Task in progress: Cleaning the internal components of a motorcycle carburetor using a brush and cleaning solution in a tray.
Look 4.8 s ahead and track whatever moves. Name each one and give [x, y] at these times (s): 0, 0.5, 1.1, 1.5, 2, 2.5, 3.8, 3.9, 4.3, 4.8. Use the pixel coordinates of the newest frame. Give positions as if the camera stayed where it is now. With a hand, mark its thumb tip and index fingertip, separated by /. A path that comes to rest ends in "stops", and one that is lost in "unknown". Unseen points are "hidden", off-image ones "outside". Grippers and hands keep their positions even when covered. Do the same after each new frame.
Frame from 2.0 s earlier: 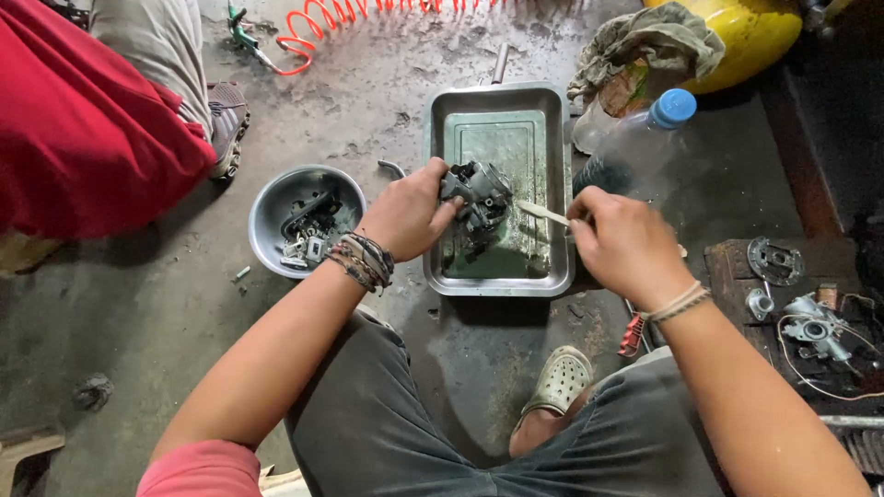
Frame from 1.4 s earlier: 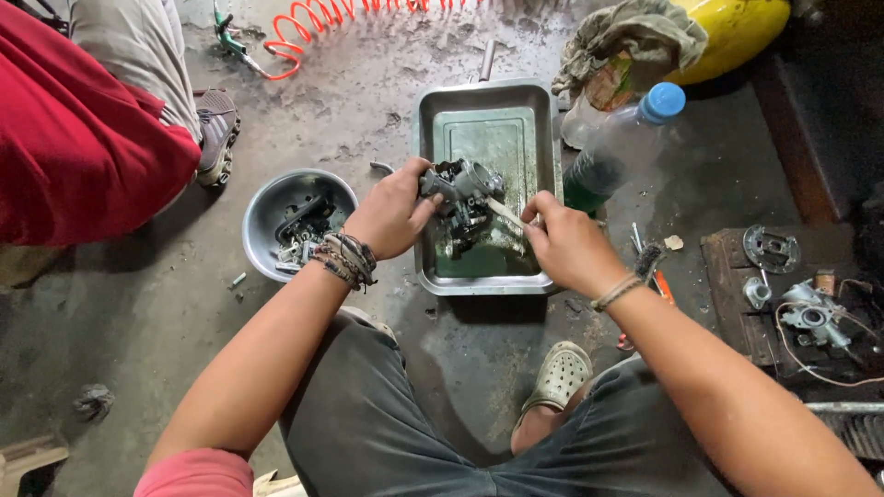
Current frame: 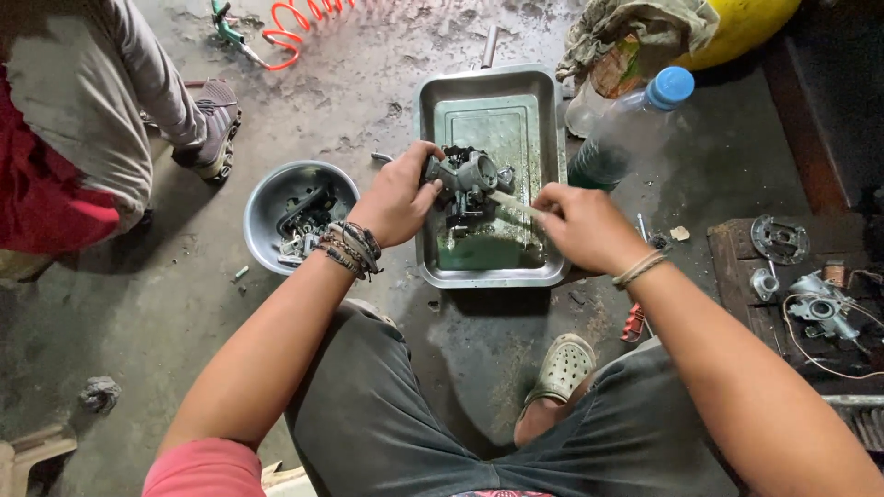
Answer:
grey metal carburetor body: [467, 181] [469, 183] [468, 185] [474, 183] [476, 180] [481, 184] [495, 195] stops
pale cleaning toothbrush: [517, 206] [525, 205] [525, 205] [528, 206] [541, 197] [513, 199] [511, 202] [522, 206] [530, 207] [522, 209]
left hand: [438, 184]/[443, 158] [441, 189]/[445, 162] [446, 187]/[446, 165] [454, 185]/[441, 165] [445, 168]/[434, 167] [471, 188]/[451, 163] [491, 211]/[467, 191] [492, 213]/[469, 193] [487, 213]/[464, 190] [484, 210]/[462, 186]
right hand: [541, 221]/[536, 215] [553, 216]/[548, 213] [548, 233]/[539, 231] [548, 227]/[535, 226] [564, 218]/[547, 221] [546, 215]/[531, 199] [553, 214]/[545, 220] [565, 217]/[561, 226] [571, 217]/[565, 225] [574, 223]/[557, 220]

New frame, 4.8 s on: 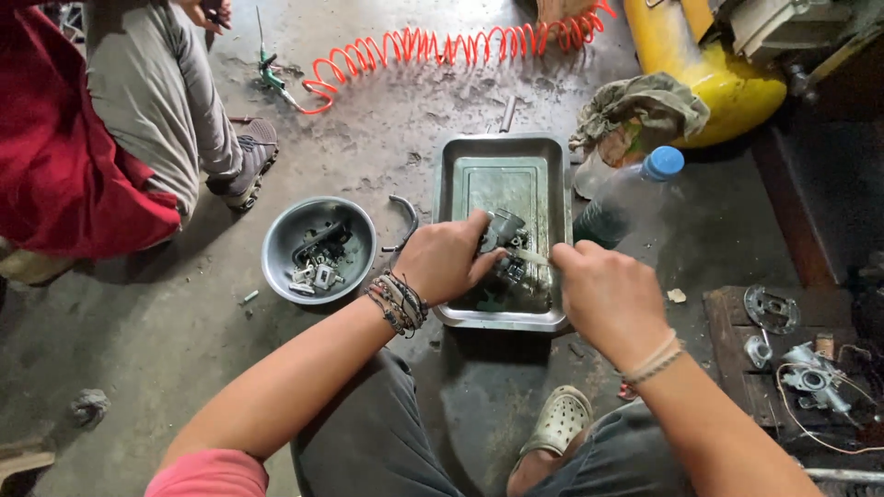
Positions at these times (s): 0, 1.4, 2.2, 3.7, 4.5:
left hand: [499, 255]/[479, 232] [496, 254]/[481, 228] [498, 256]/[486, 229] [482, 244]/[470, 219] [476, 244]/[462, 221]
right hand: [580, 274]/[564, 269] [588, 266]/[578, 268] [587, 266]/[577, 262] [571, 259]/[561, 255] [564, 266]/[552, 265]

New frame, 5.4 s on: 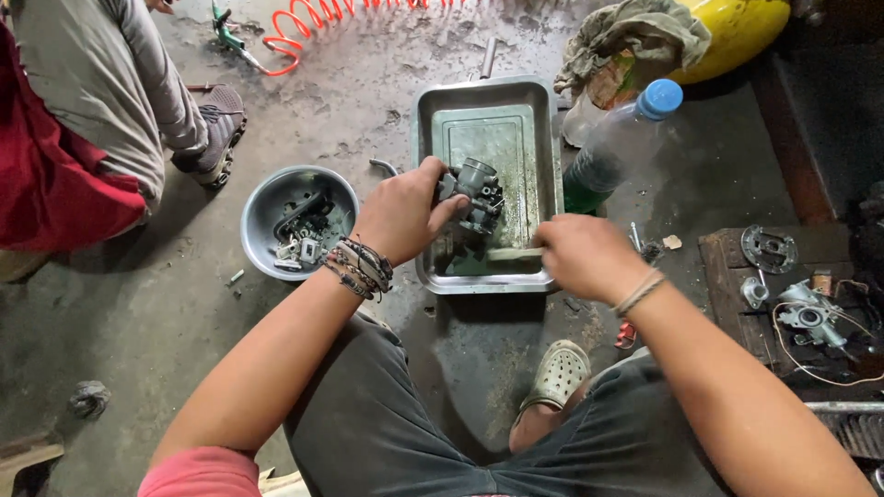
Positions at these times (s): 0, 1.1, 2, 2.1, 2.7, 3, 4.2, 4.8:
grey metal carburetor body: [474, 195] [478, 199] [488, 201] [492, 202] [489, 198] [490, 205] [469, 195] [469, 194]
pale cleaning toothbrush: [517, 253] [516, 212] [503, 207] [507, 211] [502, 204] [504, 210] [501, 219] [527, 205]
left hand: [460, 202]/[443, 180] [466, 216]/[451, 188] [486, 219]/[463, 199] [487, 219]/[467, 195] [483, 214]/[463, 196] [482, 214]/[465, 199] [450, 198]/[443, 175] [444, 195]/[436, 175]
right hand: [549, 252]/[541, 254] [554, 216]/[546, 213] [538, 220]/[530, 227] [543, 225]/[538, 233] [541, 221]/[516, 215] [546, 228]/[521, 221] [533, 224]/[513, 215] [558, 214]/[541, 209]

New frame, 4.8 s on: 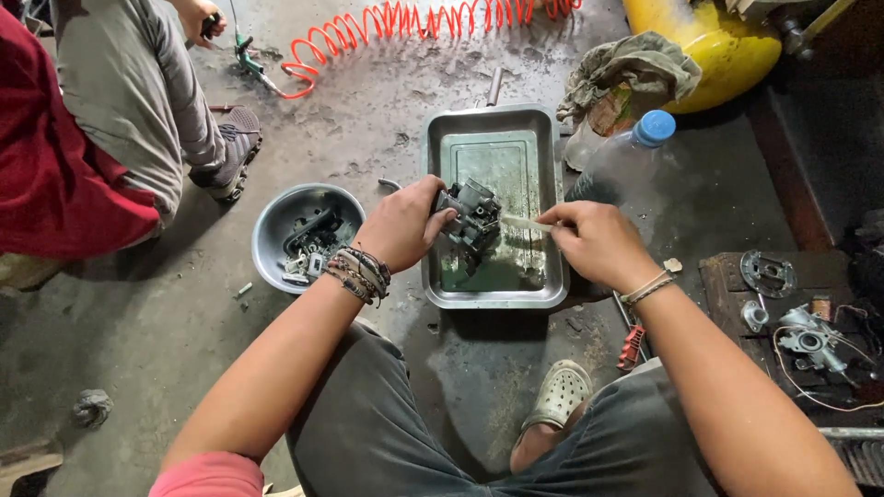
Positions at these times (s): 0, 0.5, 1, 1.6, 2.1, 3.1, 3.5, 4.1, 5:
grey metal carburetor body: [472, 213] [477, 214] [482, 215] [482, 216] [480, 213] [492, 216] [488, 213] [492, 220] [480, 208]
pale cleaning toothbrush: [528, 224] [510, 217] [514, 224] [511, 220] [515, 222] [505, 241] [502, 240] [509, 241] [513, 240]
left hand: [448, 213]/[441, 194] [463, 218]/[450, 199] [473, 225]/[460, 205] [471, 223]/[456, 205] [469, 218]/[453, 201] [487, 232]/[473, 209] [484, 229]/[464, 210] [488, 235]/[470, 214] [475, 220]/[458, 201]
right hand: [557, 233]/[541, 228] [537, 229]/[522, 223] [545, 232]/[527, 228] [541, 226]/[521, 220] [549, 231]/[537, 222] [537, 246]/[532, 249] [532, 246]/[526, 248] [540, 239]/[536, 234] [544, 238]/[542, 230]

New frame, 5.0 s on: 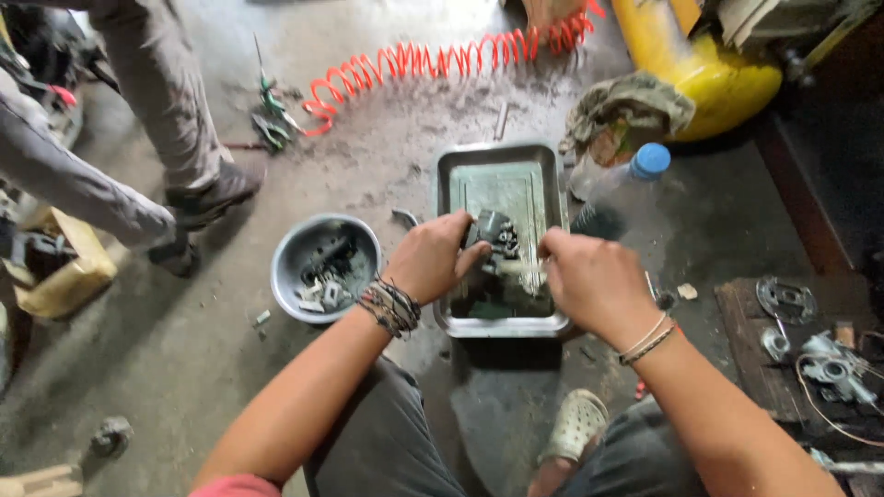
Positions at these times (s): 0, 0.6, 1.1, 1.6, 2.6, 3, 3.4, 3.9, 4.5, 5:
pale cleaning toothbrush: [522, 268] [530, 261] [520, 301] [509, 303] [529, 245] [526, 257] [532, 258] stops
left hand: [485, 249]/[469, 231] [490, 241]/[472, 225] [493, 245]/[475, 230] [484, 249]/[470, 234] [491, 205]/[462, 217] [474, 193]/[464, 211] [469, 205]/[468, 220] [465, 210]/[467, 220] [464, 214]/[468, 223] [466, 218]/[470, 225]
right hand: [553, 266]/[551, 258] [560, 265]/[556, 259] [545, 303]/[543, 298] [533, 298]/[532, 294] [561, 258]/[539, 243] [560, 269]/[544, 259] [563, 270]/[547, 262] [565, 271]/[547, 262] [560, 271]/[544, 263] [566, 276]/[550, 267]

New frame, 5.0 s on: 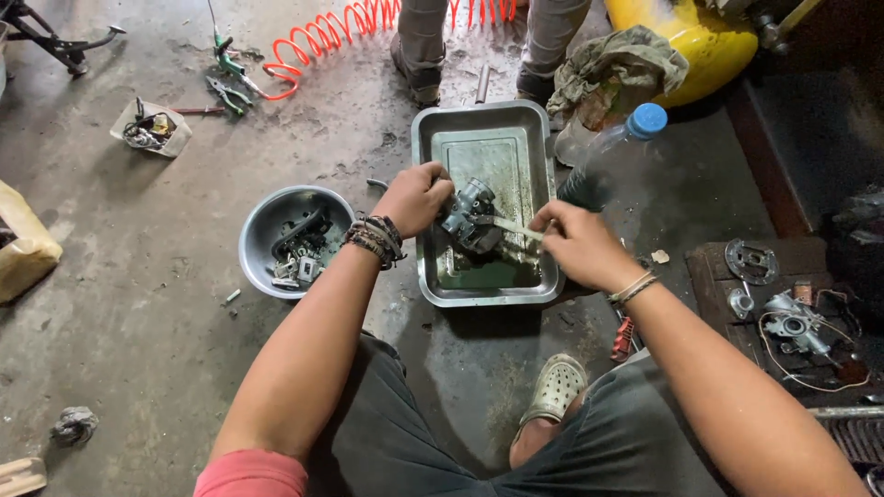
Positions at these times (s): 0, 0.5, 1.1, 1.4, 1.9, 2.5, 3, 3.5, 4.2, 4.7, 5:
grey metal carburetor body: [470, 214] [473, 205] [477, 201] [474, 202] [475, 201] [478, 195] [480, 190] [480, 186] [481, 193] stops
pale cleaning toothbrush: [519, 229] [527, 228] [536, 214] [531, 221] [514, 236] [529, 211] [531, 209] [533, 201] [527, 192] [516, 199] [518, 200]
left hand: [449, 184]/[454, 192] [451, 167]/[448, 185] [452, 159]/[445, 188] [454, 159]/[444, 189] [449, 161]/[444, 191] [450, 160]/[436, 198] [448, 156]/[429, 198] [446, 163]/[435, 193] [455, 178]/[438, 211] stops
right hand: [553, 242]/[536, 234] [553, 241]/[537, 231] [568, 229]/[548, 219] [562, 234]/[547, 226] [548, 244]/[534, 238] [557, 229]/[543, 218] [558, 229]/[544, 218] [552, 222]/[533, 194] [544, 212]/[528, 182] [537, 227]/[519, 195] [538, 230]/[519, 197]

